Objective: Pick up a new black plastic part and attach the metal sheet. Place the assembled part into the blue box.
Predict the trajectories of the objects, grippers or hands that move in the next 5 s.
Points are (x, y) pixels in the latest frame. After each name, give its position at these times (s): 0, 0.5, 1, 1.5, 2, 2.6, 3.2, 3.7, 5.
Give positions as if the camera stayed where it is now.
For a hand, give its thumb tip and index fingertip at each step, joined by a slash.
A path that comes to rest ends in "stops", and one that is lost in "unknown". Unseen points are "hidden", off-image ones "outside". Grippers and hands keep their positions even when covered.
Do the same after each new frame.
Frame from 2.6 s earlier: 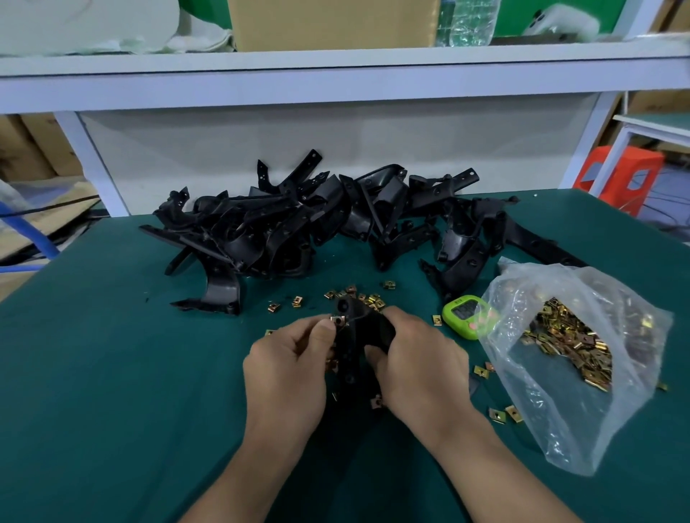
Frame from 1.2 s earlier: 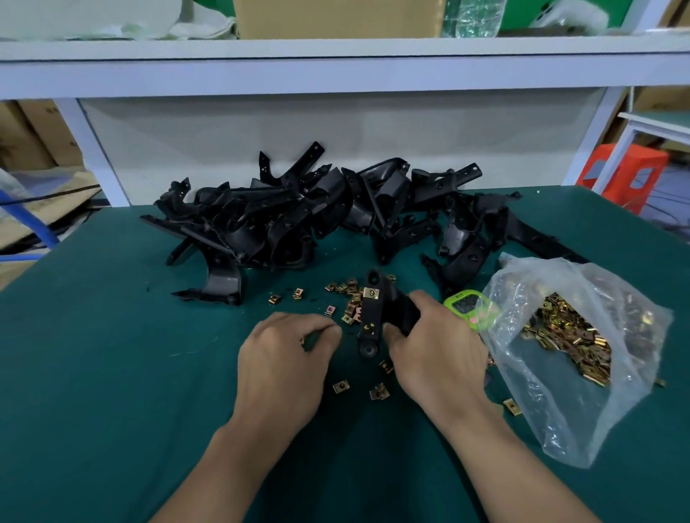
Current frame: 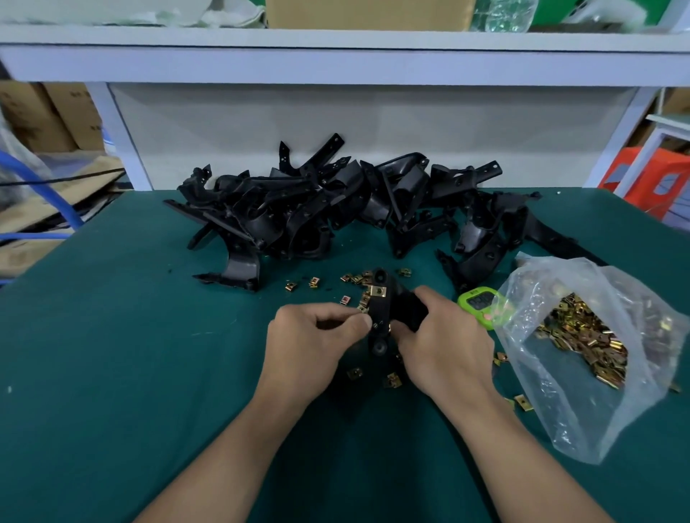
black plastic part: (390, 310) (385, 311) (383, 323) (382, 322) (375, 327) (368, 322) (382, 304) (500, 337) hidden
brass metal clip: (377, 291) (373, 297) (368, 311) (368, 305) (363, 301) (357, 296) (367, 284) (464, 274) hidden
brass metal clip: (364, 313) hidden hidden hidden (357, 346) (354, 334) (354, 317) (429, 310) hidden
left hand: (371, 315)/(369, 311) (360, 326)/(369, 333) (367, 343)/(367, 352) (372, 345)/(368, 351) (369, 300)/(378, 327) (368, 348)/(386, 330) (374, 313)/(379, 292) (456, 301)/(468, 266) unknown
right hand: (394, 319)/(415, 318) (389, 319)/(404, 305) (387, 330)/(392, 300) (384, 339)/(384, 303) (377, 340)/(380, 317) (367, 336)/(372, 299) (386, 329)/(395, 315) (493, 438)/(490, 378) unknown

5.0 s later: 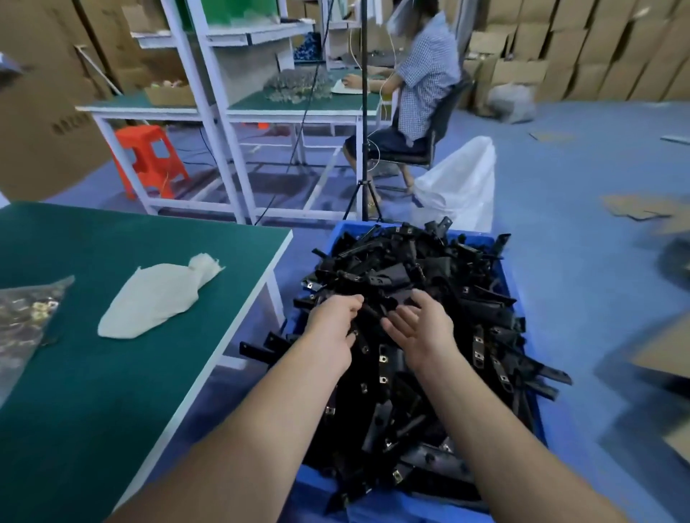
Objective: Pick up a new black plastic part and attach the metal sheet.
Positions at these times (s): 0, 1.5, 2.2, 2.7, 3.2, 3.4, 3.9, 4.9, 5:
left hand: (360, 308)/(364, 303) outside outside outside outside outside outside outside outside
right hand: (406, 292)/(398, 302) outside outside outside outside outside outside outside outside

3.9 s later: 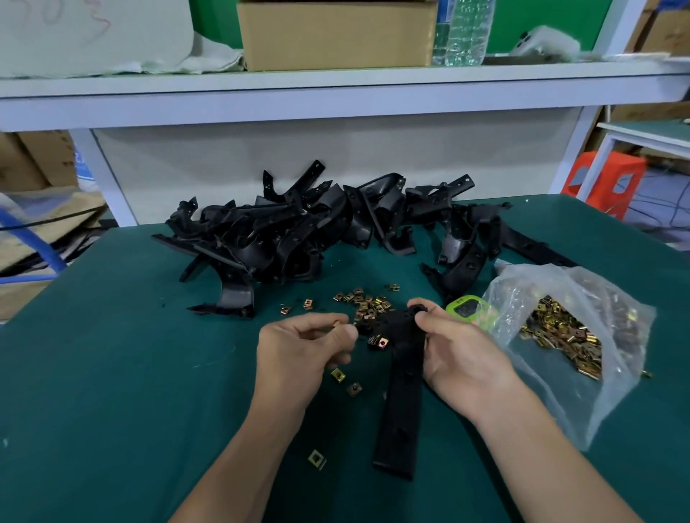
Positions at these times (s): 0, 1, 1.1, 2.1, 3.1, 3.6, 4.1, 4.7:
black plastic part: (404, 372) (420, 409) (419, 411) (430, 412) (435, 418) stops
brass metal clip: (354, 325) (363, 335) (363, 335) (385, 382) (385, 381) (386, 386) (390, 391) (397, 379)
left hand: (353, 328)/(348, 319) (368, 333)/(359, 335) (367, 340)/(359, 331) (389, 380)/(387, 361) (387, 378)/(394, 355) (387, 384)/(392, 368) (389, 384)/(390, 356) (396, 368)/(393, 352)
right hand: (407, 320)/(405, 304) (406, 314)/(415, 337) (403, 319)/(410, 339) (408, 323)/(425, 350) (406, 319)/(423, 349) (409, 324)/(426, 349) (412, 328)/(418, 355) (425, 329)/(433, 345)

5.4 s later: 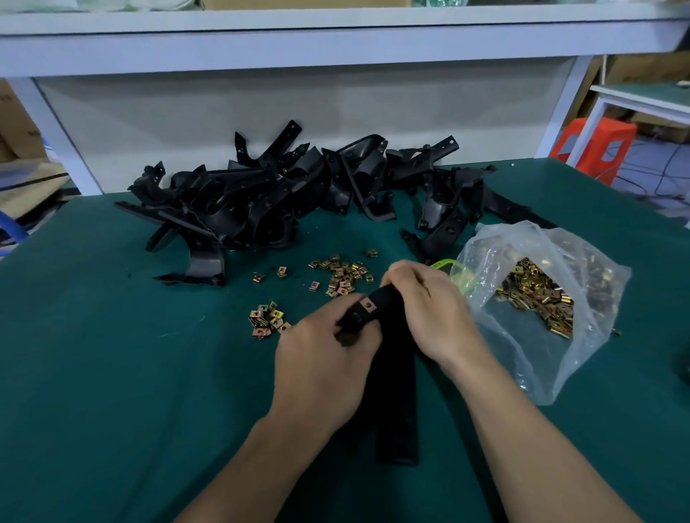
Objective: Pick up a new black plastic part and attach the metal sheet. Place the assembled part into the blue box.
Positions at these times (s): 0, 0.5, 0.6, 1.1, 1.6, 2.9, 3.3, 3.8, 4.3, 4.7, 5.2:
black plastic part: (392, 345) (361, 314) (376, 285) (391, 277) (369, 308) (362, 325) (363, 327) (362, 314) (369, 304) (408, 295) outside
brass metal clip: (369, 305) (332, 287) (339, 292) (358, 287) (360, 326) (357, 345) (355, 352) hidden hidden hidden hidden
brass metal clip: hidden hidden hidden hidden (315, 287) (340, 308) (345, 315) (343, 315) (347, 304) (353, 277) outside
left hand: (375, 323)/(380, 308) (342, 303)/(348, 284) (350, 319)/(353, 280) (336, 336)/(334, 341) (319, 302)/(316, 283) (331, 294)/(342, 323) (337, 297)/(341, 334) (361, 315)/(355, 336) (374, 322)/(350, 317) (370, 292)/(369, 282) outside
right hand: (391, 265)/(383, 292) (343, 332)/(352, 263) (369, 319)/(378, 249) (387, 308)/(400, 286) (368, 322)/(376, 302) (368, 338)/(362, 313) (379, 337)/(369, 314) (381, 332)/(380, 316) (387, 322)/(382, 301) (453, 382)/(445, 375) outside

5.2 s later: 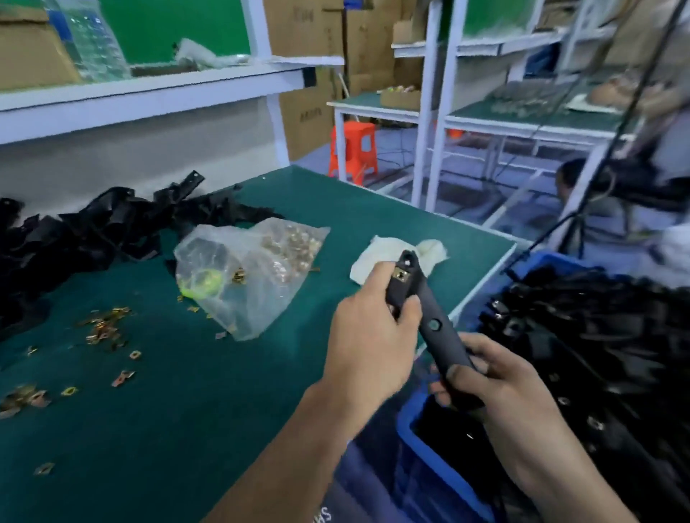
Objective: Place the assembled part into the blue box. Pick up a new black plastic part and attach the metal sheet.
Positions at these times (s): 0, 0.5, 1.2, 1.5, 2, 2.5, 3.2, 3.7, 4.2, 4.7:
black plastic part: (431, 321) (604, 391) (614, 394) hidden hidden hidden hidden hidden hidden hidden
black plastic part: (195, 256) (195, 256) (195, 256) (195, 256) (195, 256) (195, 256) (195, 256) (144, 289) (102, 287) (45, 334)
brass metal clip: (400, 275) (570, 340) hidden hidden hidden hidden hidden hidden hidden hidden
pile of black plastic parts: (75, 237) (75, 237) (75, 237) (75, 237) (75, 237) (75, 237) (13, 272) (30, 263) (16, 273) (16, 273)
left hand: (415, 299)/(409, 287) (579, 370)/(576, 365) (570, 394)/(581, 389) (492, 393)/(531, 384) (280, 312)/(316, 273) (60, 339)/(36, 324) outside (39, 303)/(0, 293) (47, 338)/(28, 311) (51, 388)/(77, 349)
right hand: (446, 375)/(436, 351) (625, 442)/(614, 418) (589, 424)/(588, 398) (512, 401)/(514, 381) (294, 308)/(282, 297) (123, 325)/(93, 321) (165, 221)/(186, 189) (118, 277)/(147, 257) (119, 258)/(118, 229) (100, 302)/(91, 279)

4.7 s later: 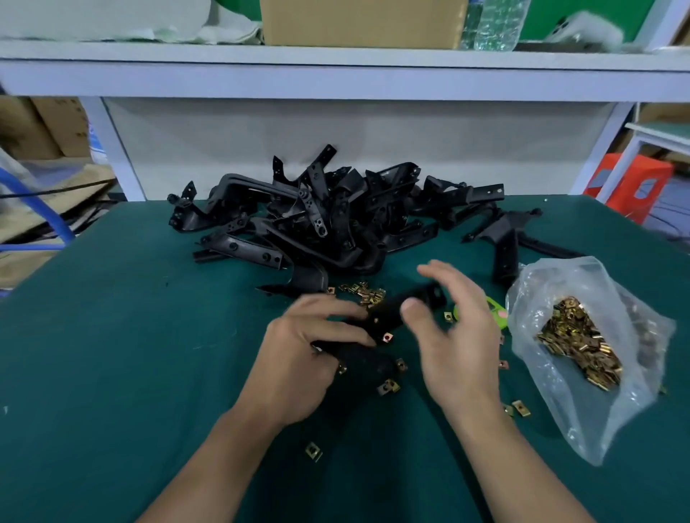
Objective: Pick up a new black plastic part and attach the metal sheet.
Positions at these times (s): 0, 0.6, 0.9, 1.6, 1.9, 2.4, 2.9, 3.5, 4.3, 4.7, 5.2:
black plastic part: (377, 329) (387, 326) (378, 338) (392, 329) (385, 336) (380, 339) (379, 338) (379, 339) (377, 337) (376, 338) (379, 327)
brass metal clip: hidden hidden (338, 370) (344, 352) (346, 344) (351, 332) (351, 333) (350, 334) hidden hidden hidden
left hand: (325, 357)/(373, 344) (334, 345)/(335, 324) (326, 345)/(334, 338) (348, 368)/(336, 366) (344, 339)/(339, 342) (343, 335)/(352, 326) (347, 335)/(351, 321) (342, 325)/(349, 333) (346, 315)/(353, 334) (347, 318)/(350, 333) (362, 327)/(365, 331)
right hand: (410, 304)/(411, 273) (412, 327)/(410, 293) (397, 332)/(398, 315) (401, 337)/(405, 325) (397, 346)/(399, 328) (392, 352)/(390, 326) (392, 351)/(389, 324) (392, 352)/(389, 326) (388, 347)/(383, 321) stops

